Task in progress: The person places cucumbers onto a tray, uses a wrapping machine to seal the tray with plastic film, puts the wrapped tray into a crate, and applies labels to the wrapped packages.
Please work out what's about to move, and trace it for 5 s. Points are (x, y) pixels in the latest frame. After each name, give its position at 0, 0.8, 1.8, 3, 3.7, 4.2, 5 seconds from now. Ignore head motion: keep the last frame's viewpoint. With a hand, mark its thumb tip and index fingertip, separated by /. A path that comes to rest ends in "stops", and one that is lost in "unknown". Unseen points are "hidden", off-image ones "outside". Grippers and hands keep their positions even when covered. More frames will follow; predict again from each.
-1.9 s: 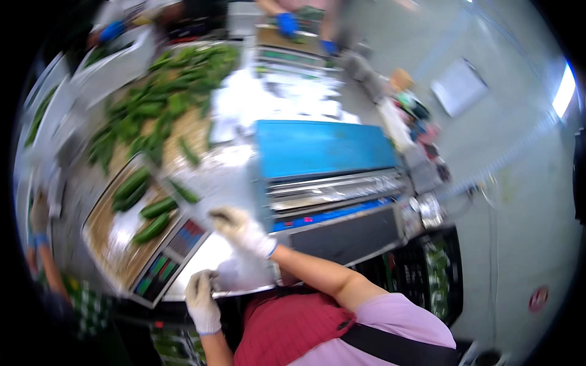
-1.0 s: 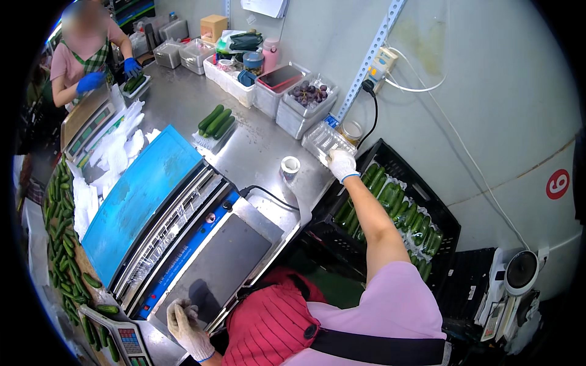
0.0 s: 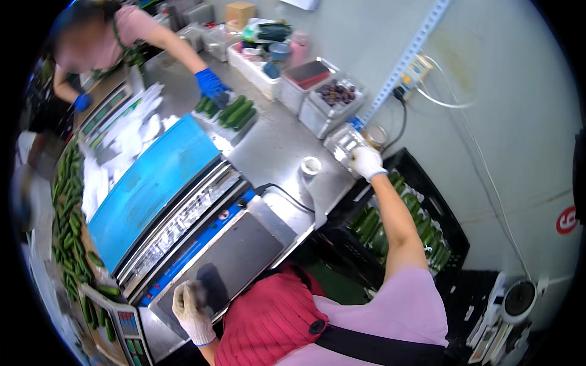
clear plastic tray: (346, 146) (143, 199) (154, 204) (154, 204) hidden hidden (144, 205)
white foam net: hidden hidden (159, 131) (130, 140) (116, 215) (150, 229) (138, 205)
left hand: (186, 288)/(190, 284) (176, 304)/(179, 297) (168, 301)/(172, 297) (169, 304)/(170, 300) (109, 230)/(114, 219) (148, 280)/(151, 265) (151, 229)/(146, 225)
right hand: (353, 163)/(355, 160) (157, 207)/(161, 203) (157, 126)/(161, 120) (132, 134)/(139, 128) (116, 211)/(115, 205) (138, 196)/(145, 194) (137, 190)/(137, 179)

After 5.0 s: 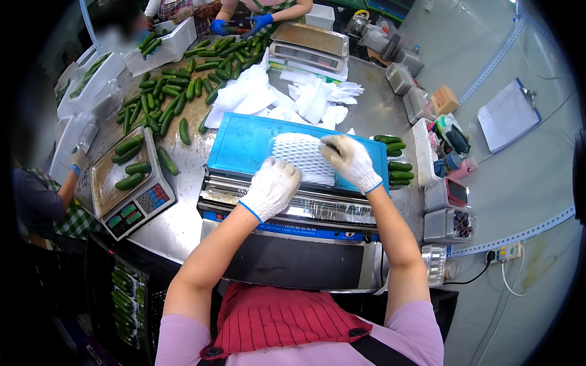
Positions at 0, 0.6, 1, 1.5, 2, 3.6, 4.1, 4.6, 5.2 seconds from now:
bunch of three cucumbers: (134, 176) (134, 176) (134, 176) (139, 173) (139, 175) (136, 175) (130, 163) (313, 151) (302, 160)
bunch of two cucumbers: (127, 149) (127, 149) (127, 149) (127, 149) (130, 149) (138, 137) (282, 159) (397, 206) (341, 162)
left hand: (295, 184)/(294, 177) (262, 201)/(263, 186) (136, 189)/(133, 184) (136, 177)/(129, 170) (137, 189)/(133, 170) (131, 194)/(132, 162) (131, 183)/(128, 148) (290, 169)/(312, 130) (283, 167)/(272, 125)
right hand: (322, 152)/(325, 143) (315, 148)/(313, 137) (192, 158)/(192, 151) (144, 167)/(149, 160) (137, 146)/(136, 135) (147, 148)/(148, 124) (274, 198)/(286, 159) (379, 234)/(393, 198) (343, 183)/(352, 152)

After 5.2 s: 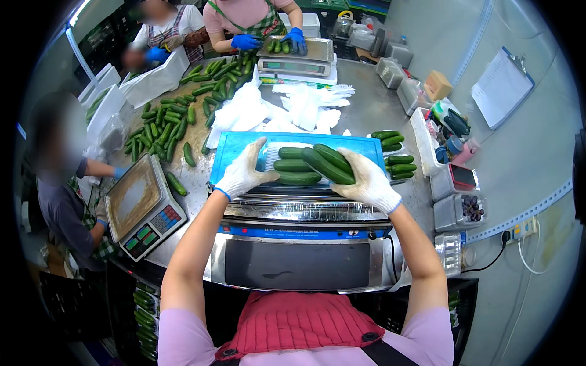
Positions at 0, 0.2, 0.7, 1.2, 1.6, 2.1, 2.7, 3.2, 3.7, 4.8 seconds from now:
white foam net: (273, 161) (273, 161) (273, 161) (273, 161) (298, 171) (296, 187) stops
bunch of two cucumbers: (329, 164) (302, 149) (316, 164) (309, 163) (352, 138) (328, 153) (314, 144) (293, 160) (298, 161) (299, 161)
left hand: (276, 177)/(262, 140) (272, 185)/(260, 144) (277, 183)/(273, 161) (285, 153)/(282, 161) (290, 181)/(285, 179) (288, 191)/(287, 190) (292, 193)/(294, 179) (277, 174)/(266, 150) (280, 169)/(270, 159) (271, 155)/(257, 139)
right hand: (334, 184)/(339, 153) (312, 170)/(314, 138) (319, 181)/(323, 156) (317, 179)/(321, 145) (348, 166)/(359, 138) (326, 179)/(333, 148) (311, 172)/(316, 135) (310, 169)/(309, 143) (323, 152)/(321, 153) (330, 147)/(334, 141)

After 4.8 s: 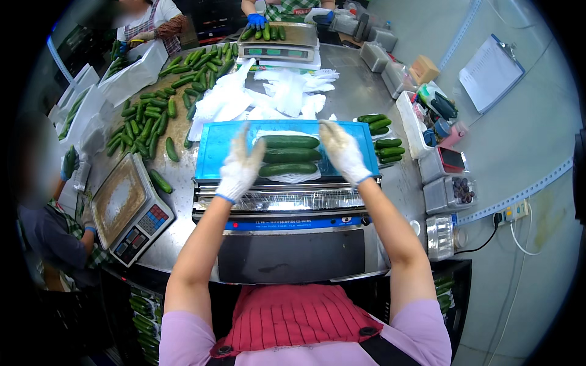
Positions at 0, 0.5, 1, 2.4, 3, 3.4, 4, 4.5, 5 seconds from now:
clear plastic tray: (287, 158) (287, 158) (287, 158) (296, 240) (306, 283) (298, 276) (231, 312) (159, 363) outside
white foam net: (288, 177) (288, 177) (288, 177) (299, 260) (309, 267) (287, 263) (199, 332) (159, 356) outside
bunch of three cucumbers: (287, 162) (287, 162) (287, 162) (296, 244) (305, 286) (297, 278) (232, 318) (160, 364) outside
bunch of two cucumbers: (289, 149) (289, 149) (289, 149) (296, 228) (304, 297) (301, 285) (232, 318) (157, 365) outside
clear plastic wrapping film: (288, 198) (299, 203) (285, 235) (294, 214) (299, 278) (278, 293) (192, 358) outside outside
left hand: (260, 144)/(243, 127) (248, 201)/(231, 206) (225, 216)/(226, 232) (271, 246)/(254, 222) (261, 259)/(277, 250) (255, 275)/(275, 267) (249, 332)/(197, 306) (159, 363)/outside (185, 364)/outside
right hand: (322, 133)/(324, 126) (347, 197)/(368, 170) (380, 217)/(372, 214) (327, 240)/(338, 219) (307, 254)/(295, 259) (340, 248)/(315, 256) (241, 306)/(231, 291) (201, 338)/(200, 328) (208, 338)/(209, 330)

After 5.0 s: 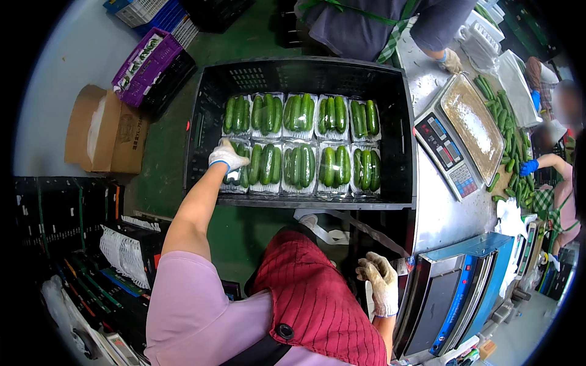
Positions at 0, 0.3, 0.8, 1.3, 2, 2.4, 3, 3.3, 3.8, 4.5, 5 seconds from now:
clear plastic tray: (234, 166) (230, 167) (243, 134) hidden hidden hidden hidden hidden hidden hidden hidden
bunch of three cucumbers: (234, 167) (231, 168) (243, 134) hidden hidden hidden hidden hidden hidden hidden hidden
bunch of two cucumbers: (234, 165) (231, 166) (243, 131) hidden hidden hidden hidden hidden hidden hidden hidden
clear plastic wrapping film: (234, 166) (232, 167) (245, 136) hidden hidden hidden hidden hidden hidden hidden hidden
roll of labels with trailing strip: outside outside outside outside outside (406, 365) (403, 363) (401, 365) (385, 345) (398, 363) outside
left hand: (245, 165)/(221, 137) (242, 162)/(234, 137) (229, 139)/(236, 114) (390, 232)/(386, 205) (401, 237)/(398, 233) (405, 241)/(401, 239) (385, 338)/(384, 337) (383, 341)/(383, 341) (383, 354)/(382, 352) (401, 338)/(401, 333) (264, 180)/(266, 154)
right hand: (369, 265)/(368, 256) (362, 274)/(363, 264) (359, 295)/(360, 285) (372, 334)/(375, 326) (397, 365)/(400, 365) (397, 359)/(403, 360) (392, 362)/(397, 362) outside (390, 365)/(399, 356) (395, 362)/(400, 360) outside

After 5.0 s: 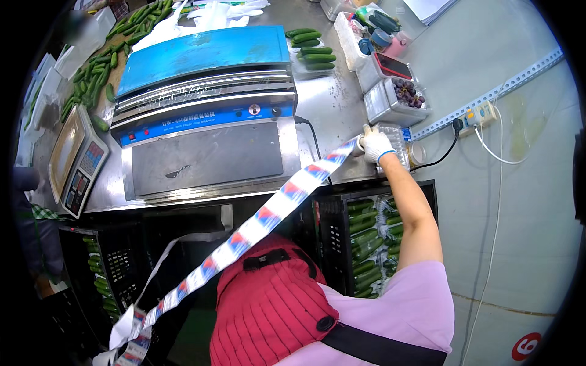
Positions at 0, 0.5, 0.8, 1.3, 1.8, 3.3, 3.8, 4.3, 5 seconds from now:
roll of labels with trailing strip: (363, 144) (344, 149) (348, 143) (346, 147) (362, 146) (307, 137) (310, 154) (273, 210) outside
left hand: (114, 337)/(107, 331) (113, 310)/(110, 298) (205, 238)/(205, 219) (309, 194)/(304, 185) (242, 228)/(237, 224) (177, 312)/(169, 314) (199, 333)/(192, 336) (166, 344)/(165, 340) outside
right hand: (366, 151)/(364, 142) (343, 159)/(347, 145) (341, 155)/(345, 146) (331, 159)/(335, 152) (346, 155)/(344, 149) (314, 143)/(313, 132) (312, 155)/(319, 141) (311, 146)/(321, 128) outside

